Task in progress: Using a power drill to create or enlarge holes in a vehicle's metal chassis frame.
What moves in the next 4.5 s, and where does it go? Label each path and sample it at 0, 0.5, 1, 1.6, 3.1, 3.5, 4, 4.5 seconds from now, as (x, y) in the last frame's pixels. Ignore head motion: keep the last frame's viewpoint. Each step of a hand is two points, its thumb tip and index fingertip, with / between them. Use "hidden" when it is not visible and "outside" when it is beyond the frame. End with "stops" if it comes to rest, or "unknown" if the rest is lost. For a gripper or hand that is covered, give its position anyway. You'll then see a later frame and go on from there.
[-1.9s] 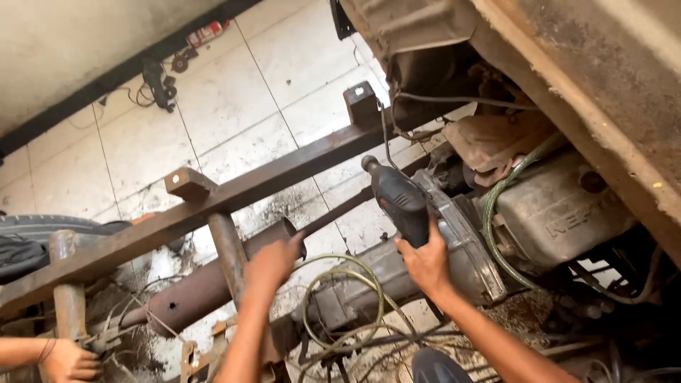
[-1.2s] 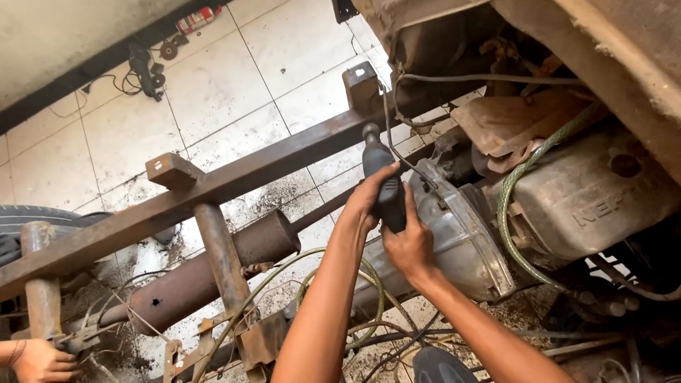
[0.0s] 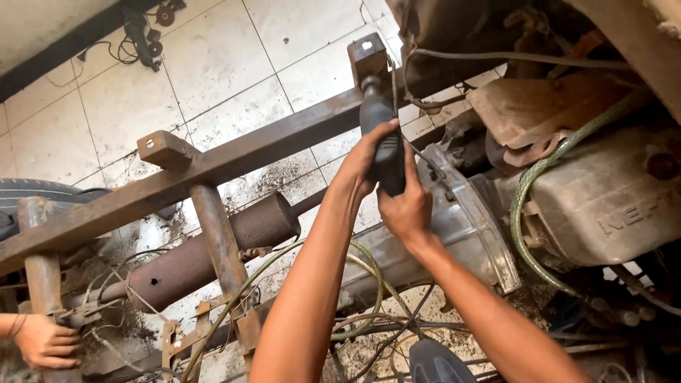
dark Bosch power drill: (382, 138) (382, 142) (380, 132) (388, 132) (394, 132) (397, 130) (385, 136) (389, 138)
left hand: (393, 124)/(396, 136) (395, 125)/(398, 139) (396, 124)/(399, 138) (403, 120)/(404, 136) (411, 119)/(411, 138) (415, 120)/(413, 138) (400, 125)/(403, 143) (405, 124)/(407, 142)
right hand: (385, 186)/(408, 142) (382, 183)/(408, 143) (379, 180)/(410, 141) (387, 182)/(415, 140) (392, 181)/(423, 141) (392, 180)/(425, 141) (387, 184)/(417, 143) (389, 185)/(416, 146)

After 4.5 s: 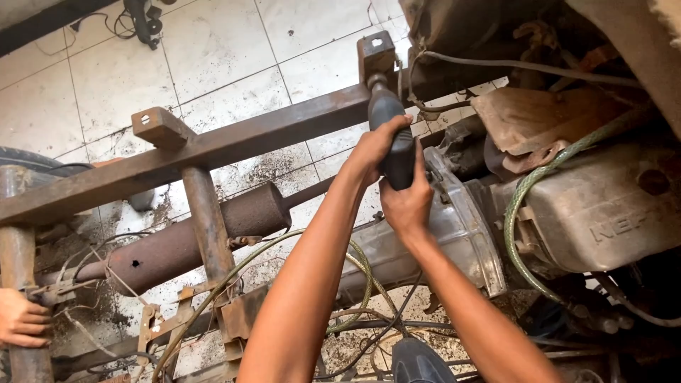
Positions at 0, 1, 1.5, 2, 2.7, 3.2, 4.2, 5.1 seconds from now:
left hand: (408, 116)/(408, 135) (406, 102)/(412, 120) (406, 103)/(412, 119) (403, 105)/(408, 119) (404, 102)/(411, 117) (394, 105)/(400, 120) stops
right hand: (388, 177)/(417, 139) (387, 165)/(422, 124) (385, 165)/(421, 125) (384, 166)/(416, 128) (386, 162)/(417, 125) (381, 165)/(406, 129) (378, 166)/(401, 135) (380, 171)/(405, 136)

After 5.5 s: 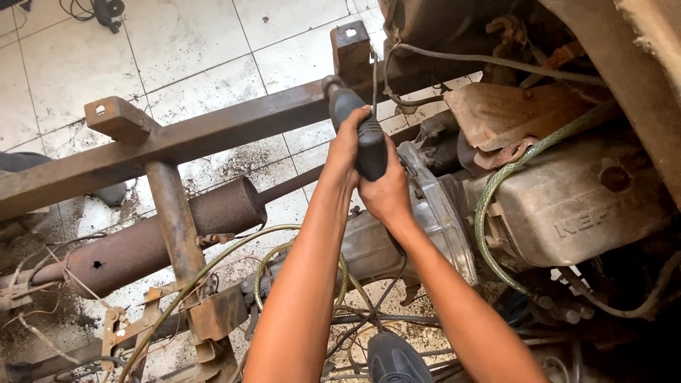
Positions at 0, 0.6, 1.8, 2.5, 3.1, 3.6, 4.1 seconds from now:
dark Bosch power drill: (360, 128) (365, 164) (373, 126) stops
left hand: (365, 106)/(372, 120) (369, 142)/(377, 154) (381, 105)/(388, 122) (380, 103)/(391, 117) stops
right hand: (355, 169)/(376, 129) (362, 198)/(382, 163) (362, 168)/(392, 130) stops

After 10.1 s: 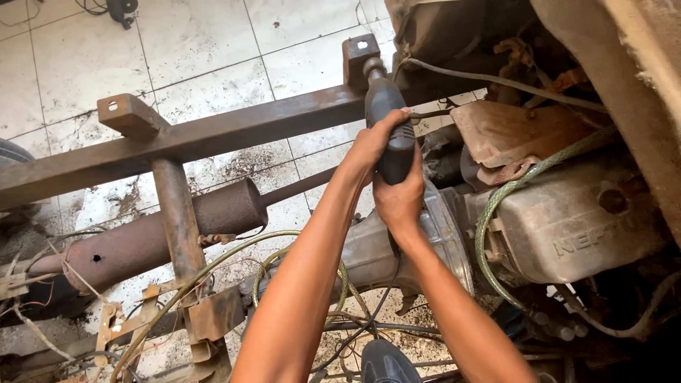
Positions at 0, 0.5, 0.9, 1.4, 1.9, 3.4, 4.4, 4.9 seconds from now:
dark Bosch power drill: (390, 123) (384, 128) (390, 127) (363, 142) (370, 152) (200, 295) (212, 270) (280, 232)
left hand: (404, 111)/(408, 133) (397, 114)/(403, 134) (401, 112)/(407, 134) (370, 124)/(379, 140) (374, 132)/(384, 145) (174, 281)/(236, 245) (195, 250)/(232, 242) (261, 215)/(300, 218)
right hand: (375, 167)/(407, 135) (373, 171)/(405, 137) (373, 170)/(405, 138) (358, 186)/(387, 148) (362, 196)/(397, 162) (211, 372)/(237, 323) (239, 333)/(254, 286) (308, 279)/(315, 257)

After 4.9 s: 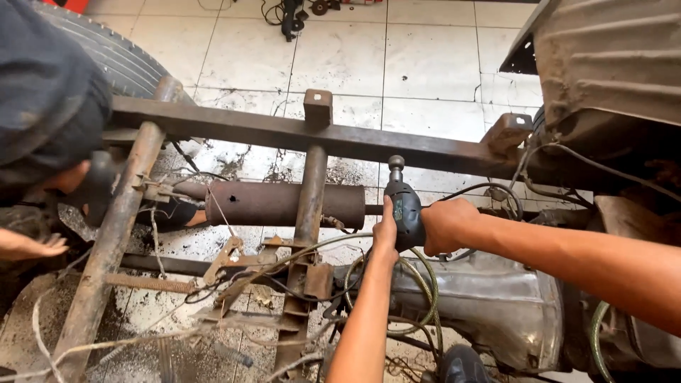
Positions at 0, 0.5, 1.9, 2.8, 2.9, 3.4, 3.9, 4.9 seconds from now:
dark Bosch power drill: (404, 213) (434, 228) (550, 216) (571, 209) (564, 207) (559, 207) (558, 205) (560, 201)
left hand: (385, 197)/(403, 215) (417, 215)/(433, 230) (481, 223)/(457, 213) (548, 218)/(523, 203) (543, 219)/(510, 227) (542, 210)/(511, 232) (541, 208)/(513, 232) (538, 205)/(512, 228)
right hand: (436, 249)/(442, 237) (473, 271)/(478, 263) (529, 241)/(529, 238) (544, 221)/(542, 221) (544, 221)/(538, 219) (535, 218)/(529, 219) (534, 216)/(530, 217) (538, 212)/(535, 211)

